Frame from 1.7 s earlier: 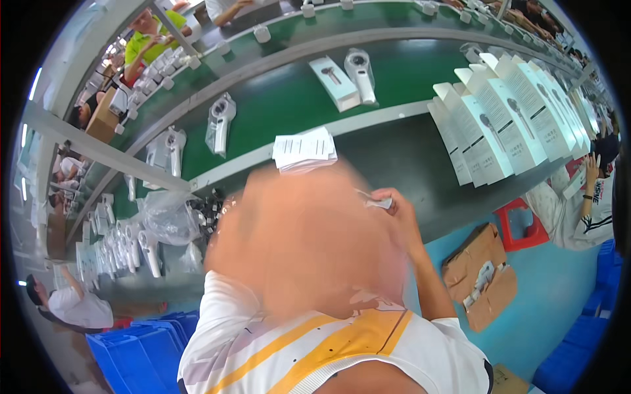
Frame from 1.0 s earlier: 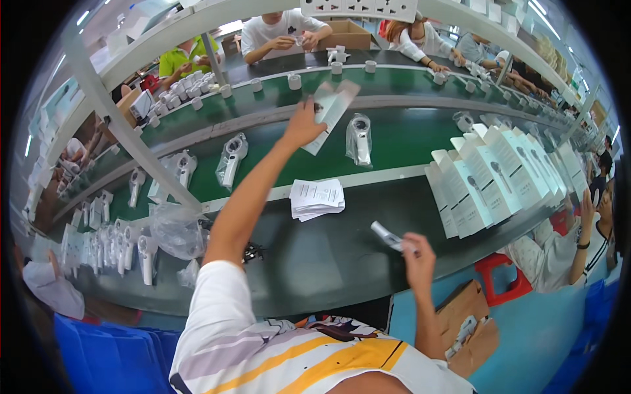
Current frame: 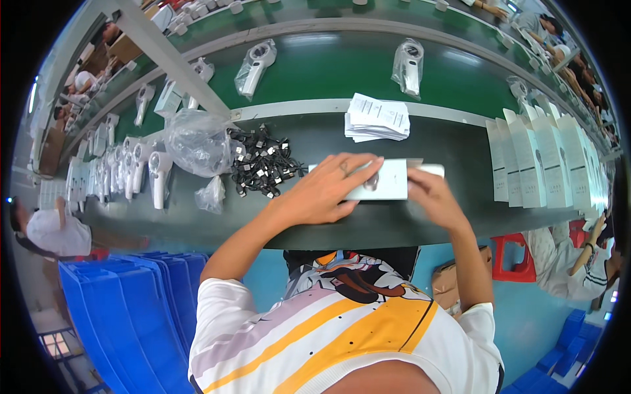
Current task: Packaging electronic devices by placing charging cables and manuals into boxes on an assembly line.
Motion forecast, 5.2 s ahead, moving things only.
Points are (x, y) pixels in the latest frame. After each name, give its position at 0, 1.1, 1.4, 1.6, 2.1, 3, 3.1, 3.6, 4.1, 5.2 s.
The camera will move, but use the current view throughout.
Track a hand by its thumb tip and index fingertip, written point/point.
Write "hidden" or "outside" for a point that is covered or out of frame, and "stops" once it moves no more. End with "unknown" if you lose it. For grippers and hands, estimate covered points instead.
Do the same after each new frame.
pale blue product box: (370, 179) (288, 52) (269, 51) stops
black charging cable: hidden (360, 160) (385, 171) (390, 179) (390, 196) (404, 170) (402, 172) (407, 155) (406, 152) (384, 196)
white paper manual: hidden hidden hidden hidden hidden hidden hidden (393, 111) (390, 113) (372, 188)
left hand: (349, 204)/(381, 163) (328, 59)/(319, 39) (373, 154)/(382, 115) (248, 236)/outside unknown
right hand: (402, 192)/(386, 183) (363, 170)/(361, 167) (385, 182)/(384, 167) (391, 185)/(392, 164) (385, 205)/(392, 189) (406, 174)/(408, 178) (406, 177)/(408, 181) (409, 159)/(411, 164) (406, 158)/(407, 162) (392, 197)/(395, 193)

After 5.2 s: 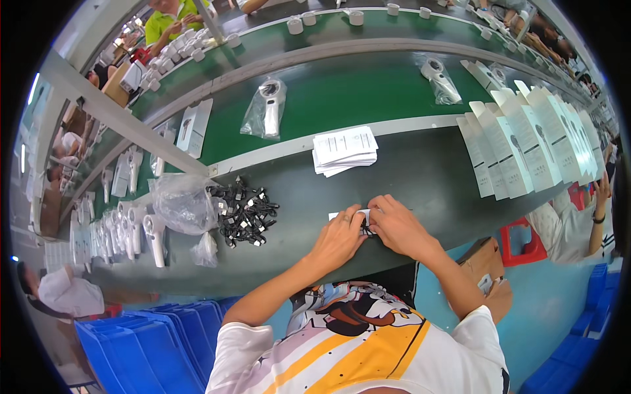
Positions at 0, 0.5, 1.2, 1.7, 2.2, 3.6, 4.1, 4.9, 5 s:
black charging cable: (366, 226) (354, 219) (394, 212) (426, 210) (420, 207) hidden hidden hidden hidden
white paper manual: (353, 221) (353, 221) (392, 215) (417, 207) (411, 204) hidden hidden hidden hidden
pale blue product box: (481, 76) (481, 76) (481, 76) (475, 72) (432, 70) (371, 215) (376, 97) (266, 88) (266, 88)
row of open product boxes: (527, 143) (527, 143) (527, 143) (527, 143) (527, 143) (527, 143) (527, 143) (518, 141) (515, 136)
left hand: (363, 237)/(361, 217) (355, 232)/(354, 210) (376, 209)/(376, 203) (466, 71)/(456, 60) (436, 58)/(420, 38) (364, 232)/(390, 196) (347, 133)/(351, 76) (427, 156)/(416, 118) (449, 178)/(431, 141)
right hand: (374, 226)/(376, 221) (367, 222)/(364, 209) (402, 212)/(401, 208) (431, 214)/(431, 208) (420, 211)/(420, 205) (393, 210)/(385, 202) (454, 193)/(451, 178) (569, 186)/(561, 182) (567, 179)/(559, 172)

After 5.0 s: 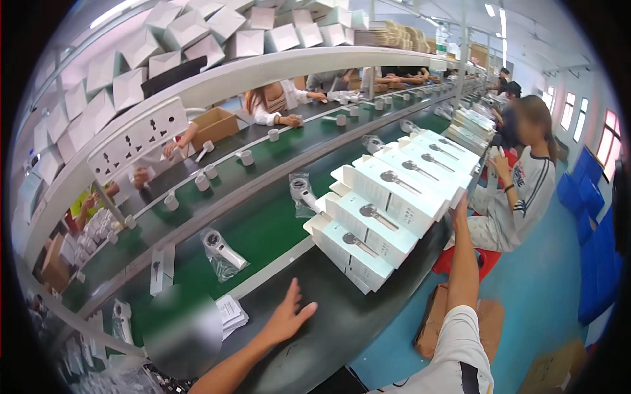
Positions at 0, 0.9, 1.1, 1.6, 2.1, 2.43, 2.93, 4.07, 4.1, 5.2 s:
pile of black cables: (168, 381) (168, 381) (168, 381) (183, 384) (194, 378) (206, 375) stops
black charging cable: hidden hidden hidden hidden hidden (222, 359) (294, 338) (296, 324) (298, 330) (317, 338)
white paper manual: hidden hidden hidden hidden hidden hidden (255, 296) (295, 333) (297, 336) (303, 341)
left hand: (315, 304)/(291, 277) (358, 292)/(335, 278) (324, 347)/(316, 319) (185, 389)/(173, 377) (210, 376)/(184, 364) (180, 347)/(170, 336) (254, 313)/(245, 302) (290, 347)/(286, 344) (291, 349)/(287, 346) (381, 177)/(372, 160)
right hand: (464, 190)/(454, 190) (466, 210)/(457, 208) (461, 254)/(453, 259) (214, 370)/(208, 365) (215, 366)/(219, 360) (227, 358)/(221, 347) (298, 330)/(296, 324) (312, 321)/(305, 316) (311, 327)/(304, 321) (322, 340)/(315, 335)

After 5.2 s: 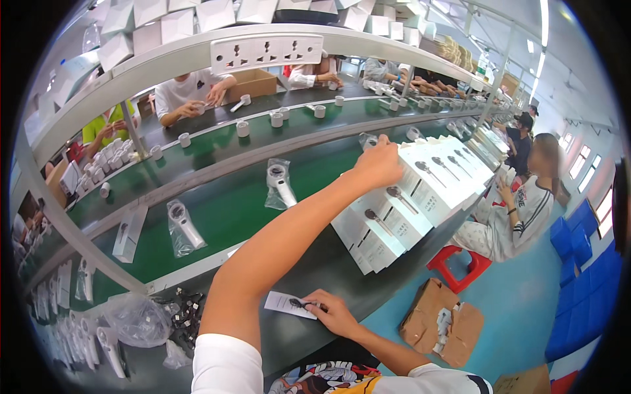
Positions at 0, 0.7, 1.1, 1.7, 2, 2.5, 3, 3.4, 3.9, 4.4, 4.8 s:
black charging cable: (304, 304) (350, 287) (340, 284) hidden hidden hidden hidden hidden hidden hidden hidden
white paper manual: (290, 304) (341, 285) (331, 287) hidden hidden hidden hidden hidden hidden hidden hidden
pale blue product box: (419, 187) (280, 319) (283, 310) (261, 315) (197, 232) (174, 222) (149, 242) stops
black charging cable: hidden hidden hidden hidden hidden (222, 306) (231, 297) (271, 274) (263, 248) (302, 238) (310, 291)
white paper manual: hidden hidden hidden hidden hidden hidden (265, 244) (261, 246) (259, 251) (288, 242) (303, 296)
left hand: (395, 166)/(390, 149) (276, 300)/(294, 286) (292, 334)/(285, 295) (278, 329)/(281, 293) (220, 257)/(186, 212) (194, 217)/(177, 203) (257, 263)/(244, 237) (254, 263)/(244, 242) (253, 260)/(250, 248) (267, 313)/(265, 299) (291, 257)/(287, 235)
right hand: (307, 307)/(302, 301) (358, 294)/(357, 287) (351, 283)/(347, 279) (315, 302)/(304, 295) (313, 268)/(306, 264) (230, 306)/(223, 300) (238, 306)/(235, 301) (275, 279)/(267, 273) (275, 246)/(269, 241) (307, 248)/(301, 240) (317, 295)/(310, 284)

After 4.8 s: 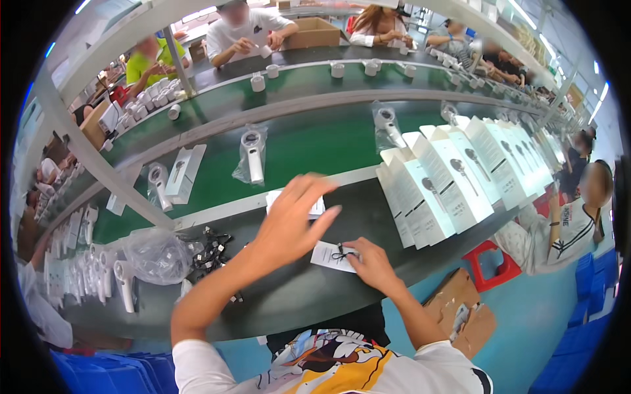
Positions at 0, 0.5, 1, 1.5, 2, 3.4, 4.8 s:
black charging cable: (342, 253) (364, 274) (383, 256) hidden hidden hidden hidden
white paper manual: (333, 257) (351, 275) (368, 258) hidden hidden hidden hidden
pale blue product box: (456, 182) (435, 175) (300, 267) (309, 277) (252, 121) (208, 165) (208, 165)
black charging cable: (260, 254) (260, 254) (260, 254) (260, 254) (260, 254) (322, 225) (324, 248)
white paper manual: hidden hidden hidden hidden hidden (307, 197) (328, 253)
left hand: (333, 213)/(332, 189) (417, 146)/(413, 137) (332, 283)/(336, 243) (323, 289)/(327, 249) (289, 128)/(248, 95) (302, 211)/(296, 201) (318, 264)/(317, 255)
right hand: (348, 259)/(344, 246) (370, 278)/(365, 266) (388, 261)/(384, 249) (350, 271)/(341, 270) (363, 232)/(357, 231) (338, 229)/(338, 219) (338, 247)/(335, 241)

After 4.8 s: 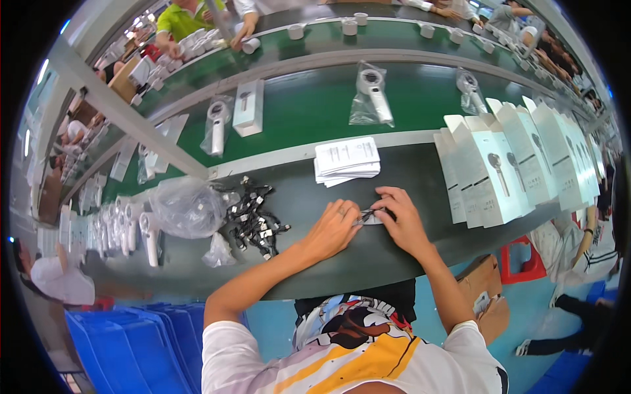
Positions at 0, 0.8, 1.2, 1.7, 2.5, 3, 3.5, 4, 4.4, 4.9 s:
black charging cable: (368, 214) (390, 230) (447, 258) (416, 220) hidden hidden hidden hidden hidden hidden
white paper manual: (369, 218) (373, 233) (432, 273) (404, 222) hidden hidden hidden hidden hidden hidden
pale blue product box: (490, 172) (496, 175) (388, 215) (363, 230) (351, 118) (281, 86) (259, 116) stops
black charging cable: hidden hidden hidden hidden hidden (302, 229) (348, 200) (379, 204) (415, 209) (414, 194)
left hand: (356, 228)/(356, 219) (471, 148)/(473, 123) (391, 231)/(390, 196) (359, 253)/(368, 209) (332, 174)/(301, 113) (289, 94)/(267, 68) (308, 165)/(294, 127) (336, 192)/(327, 155) (362, 169)/(365, 155) (365, 164)/(365, 158)
right hand: (381, 213)/(378, 206) (392, 239)/(391, 225) (450, 264)/(443, 250) (421, 224)/(414, 213) (433, 195)/(425, 193) (309, 232)/(306, 223) (357, 212)/(360, 207) (386, 212)/(379, 198) (411, 219)/(412, 210) (409, 203)/(407, 173)

